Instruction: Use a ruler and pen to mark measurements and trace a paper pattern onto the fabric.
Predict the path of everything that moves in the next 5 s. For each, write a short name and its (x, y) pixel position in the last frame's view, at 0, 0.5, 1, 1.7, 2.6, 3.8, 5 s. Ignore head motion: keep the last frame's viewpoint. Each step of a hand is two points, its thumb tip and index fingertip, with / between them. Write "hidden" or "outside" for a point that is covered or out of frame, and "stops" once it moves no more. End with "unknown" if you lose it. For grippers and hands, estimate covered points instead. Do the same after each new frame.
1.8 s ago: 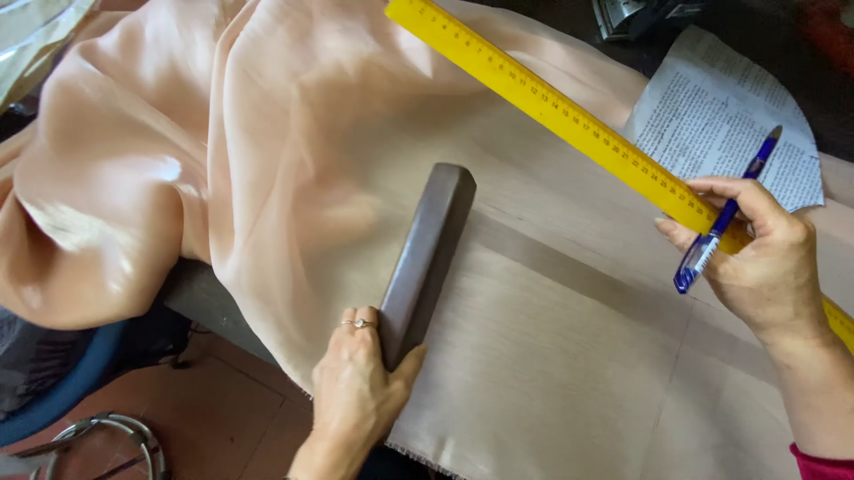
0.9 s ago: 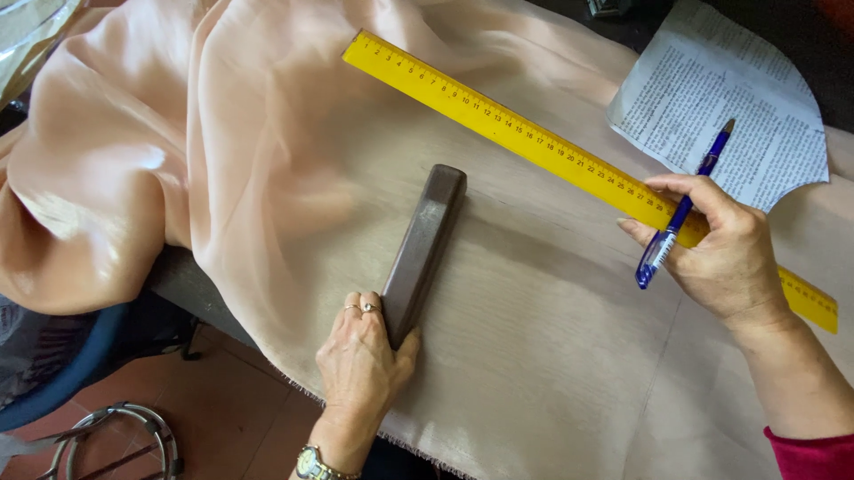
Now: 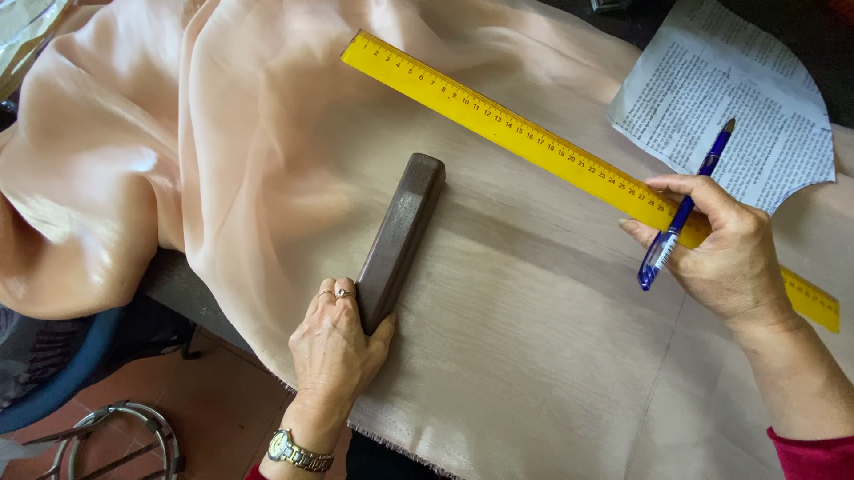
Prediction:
yellow ruler: (590, 175) (586, 178) (593, 197) (443, 233) (384, 187) (396, 207) (396, 207)
blue pen: (687, 204) (682, 206) (675, 217) (804, 184) (831, 174) outside outside
dark metal weight bar: (396, 253) (395, 256) (396, 256) (385, 280) stops
printed paper pattern: (725, 103) (725, 103) (725, 103) (725, 103) (779, 92) (804, 385) (825, 449)
left hand: (392, 321)/(351, 304) (392, 322)/(352, 307) (394, 323)/(352, 303) (367, 273)/(373, 232) (356, 264)/(319, 216) (697, 350)/(700, 343) (650, 447)/(641, 464)
right hand: (628, 233)/(648, 184) (624, 231)/(646, 186) (619, 242)/(636, 197) (744, 162)/(767, 142) (806, 179)/(796, 172) outside outside

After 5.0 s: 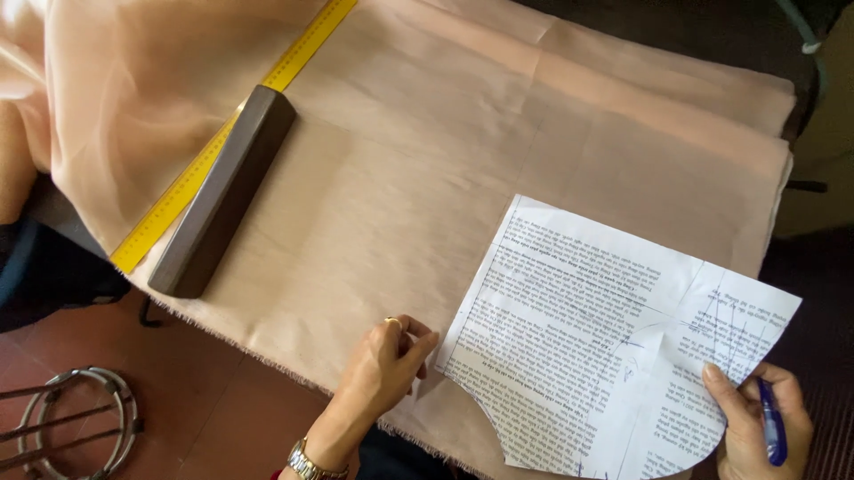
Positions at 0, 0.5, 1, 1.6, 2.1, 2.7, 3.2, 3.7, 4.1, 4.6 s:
blue pen: (771, 420) (768, 414) (758, 412) (757, 299) (636, 216) (565, 188) (569, 188) (528, 243) (534, 249) (686, 253)
printed paper pattern: (607, 340) (610, 342) (607, 338) (587, 331) (574, 329) (565, 329) (567, 331) (571, 319) (574, 328) (572, 327)
left hand: (435, 333)/(432, 352) (418, 325)/(418, 323) (556, 417)/(535, 342) (527, 411)/(514, 353) (429, 376)/(415, 364) (429, 378)/(420, 364) (432, 372)/(425, 360) (435, 370)/(433, 348) stops
right hand: (706, 370)/(739, 362) (705, 367)/(737, 359) (694, 365)/(724, 358) (703, 288)/(728, 277) (597, 236)/(604, 226) (536, 215)/(547, 204) (540, 209)/(546, 202) (505, 256)/(500, 241) (511, 258)/(510, 242) (642, 257)/(649, 248)

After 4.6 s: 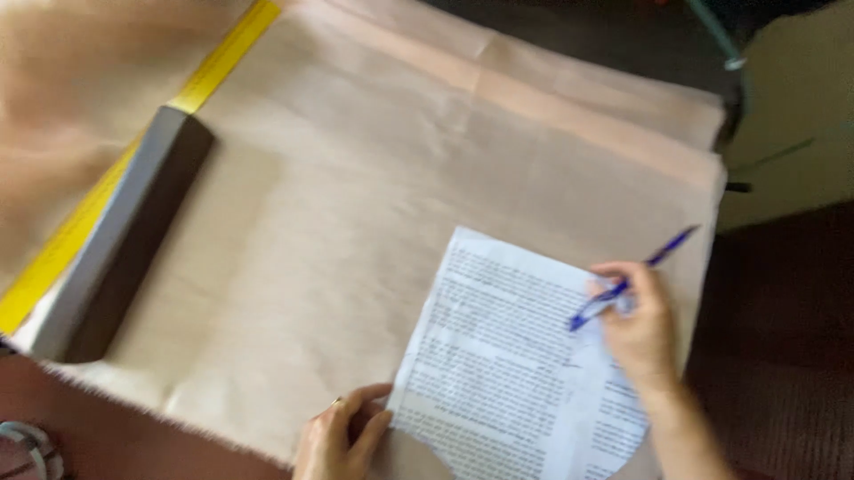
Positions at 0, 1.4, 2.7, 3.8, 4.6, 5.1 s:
blue pen: (632, 279) (469, 356) stops
left hand: (385, 417)/(388, 389) (395, 428)/(388, 437) (449, 469)/(448, 425) (451, 472)/(439, 428) (462, 470)/(445, 433) (463, 474)/(439, 435)
right hand: (591, 283)/(597, 274) (435, 377)/(433, 358) (432, 380)/(426, 367) (431, 375)/(427, 364) (435, 368)/(432, 359) (430, 374)/(428, 359)

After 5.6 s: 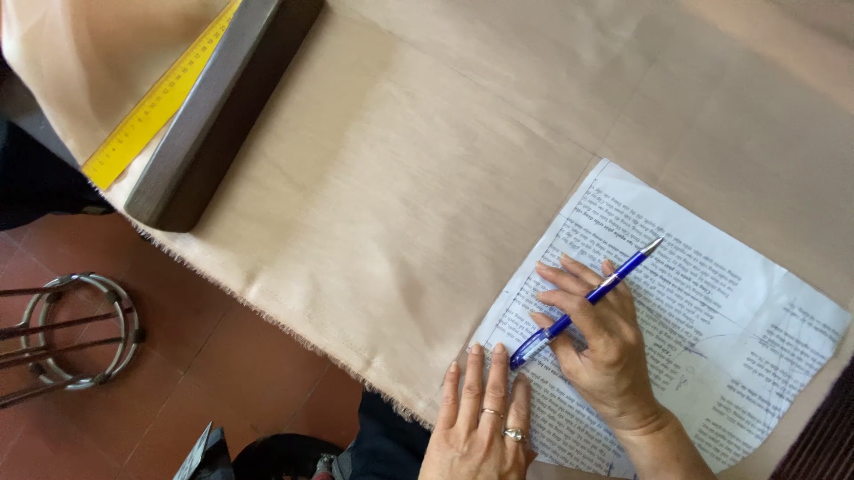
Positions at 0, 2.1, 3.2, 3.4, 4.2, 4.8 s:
blue pen: (586, 304) (640, 209) outside outside outside outside
printed paper pattern: (660, 324) (720, 277) (661, 290) stops
left hand: (533, 418)/(522, 381) (519, 251)/(519, 213) (569, 170)/(561, 173) stops
right hand: (534, 314)/(538, 303) (613, 211)/(614, 206) (810, 336)/(818, 334) (804, 337)/(815, 339) (810, 339)/(811, 344) (826, 331)/(818, 342)

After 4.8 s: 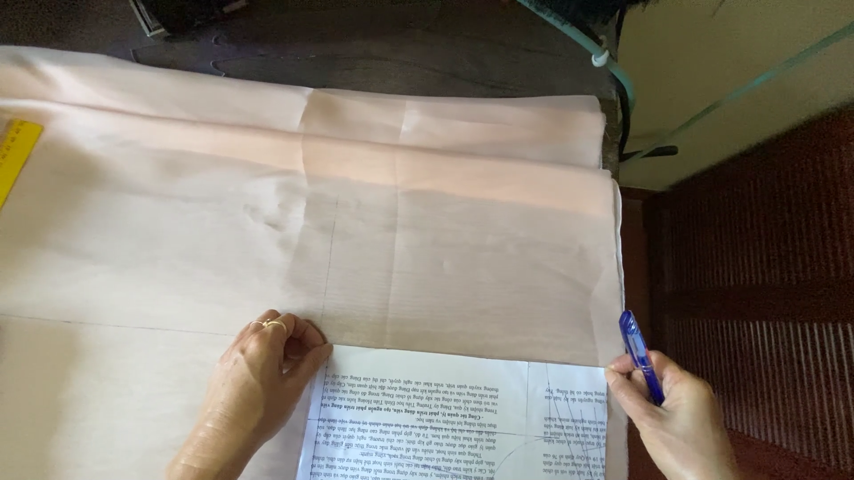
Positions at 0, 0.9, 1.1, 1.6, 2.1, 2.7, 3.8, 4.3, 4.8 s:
blue pen: (643, 360) (647, 359) (645, 356) (642, 352) (701, 398) (371, 388) (367, 392) (360, 392) (356, 391)
printed paper pattern: (459, 421) (466, 422) (464, 425) (472, 433) (464, 441) (434, 470) outside outside outside
left hand: (321, 350)/(314, 364) (316, 352)/(310, 364) (307, 354)/(322, 348) (389, 403)/(353, 357) (443, 450)/(366, 361) (452, 434)/(380, 351) outside outside outside
right hand: (612, 375)/(614, 386) (618, 376)/(618, 377) (619, 377)/(617, 375) (614, 373)/(613, 371) (715, 306)/(677, 318) (344, 388)/(327, 377) (337, 385)/(331, 381) (329, 387)/(325, 379) (324, 386)/(321, 378)

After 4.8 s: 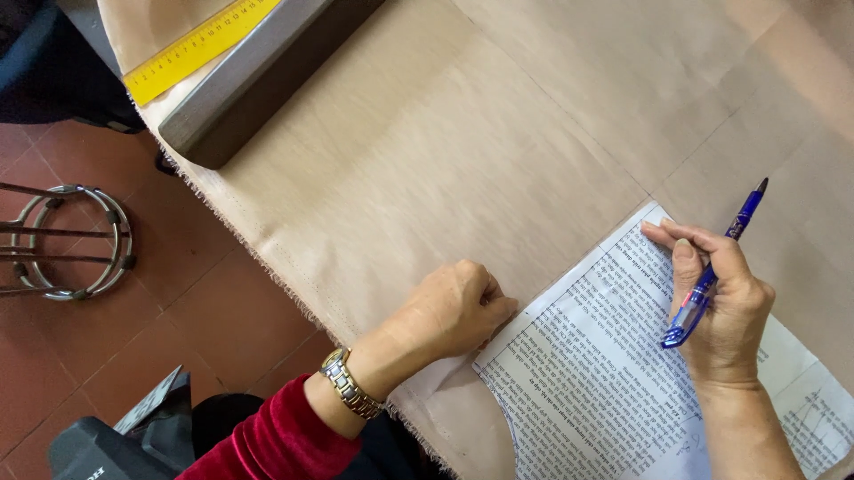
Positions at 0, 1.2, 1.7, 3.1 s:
left hand: (506, 306)/(466, 320) (500, 336)/(493, 338) (498, 335)/(493, 338) (556, 435)/(559, 393)

